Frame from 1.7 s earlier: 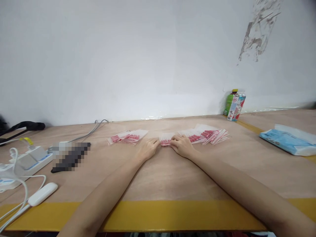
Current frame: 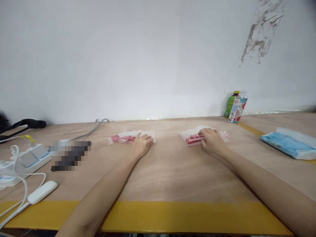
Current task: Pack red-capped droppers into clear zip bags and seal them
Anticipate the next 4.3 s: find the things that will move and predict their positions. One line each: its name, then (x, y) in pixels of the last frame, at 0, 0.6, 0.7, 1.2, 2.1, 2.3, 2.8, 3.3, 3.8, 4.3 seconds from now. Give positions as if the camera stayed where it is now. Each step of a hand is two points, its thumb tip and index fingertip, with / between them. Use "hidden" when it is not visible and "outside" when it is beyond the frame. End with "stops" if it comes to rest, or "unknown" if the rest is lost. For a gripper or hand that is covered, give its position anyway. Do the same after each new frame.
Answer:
clear zip bag of red-capped droppers: (148, 136) (165, 141) (165, 141) (165, 138) (166, 140) (166, 140) (181, 131) (196, 134) stops
clear zip bag of red-capped droppers: hidden (136, 138) (136, 138) (136, 138) (136, 138) (136, 138) (136, 137) (152, 137) (164, 140) (165, 139)
left hand: (152, 141)/(155, 141) (167, 150)/(168, 142) (167, 149)/(168, 142) (172, 147)/(173, 147) (159, 145)/(157, 147) (159, 146)/(159, 147) (135, 144)/(139, 140) (156, 144)/(157, 143) (164, 147)/(166, 141) (159, 145)/(164, 143)
right hand: (203, 140)/(198, 137) (175, 146)/(175, 146) (176, 146)/(176, 147) (175, 146)/(176, 147) (177, 144)/(177, 146) (176, 145)/(175, 144) (187, 132)/(183, 129) (192, 141)/(190, 139) (173, 146)/(173, 147) (175, 145)/(175, 146)

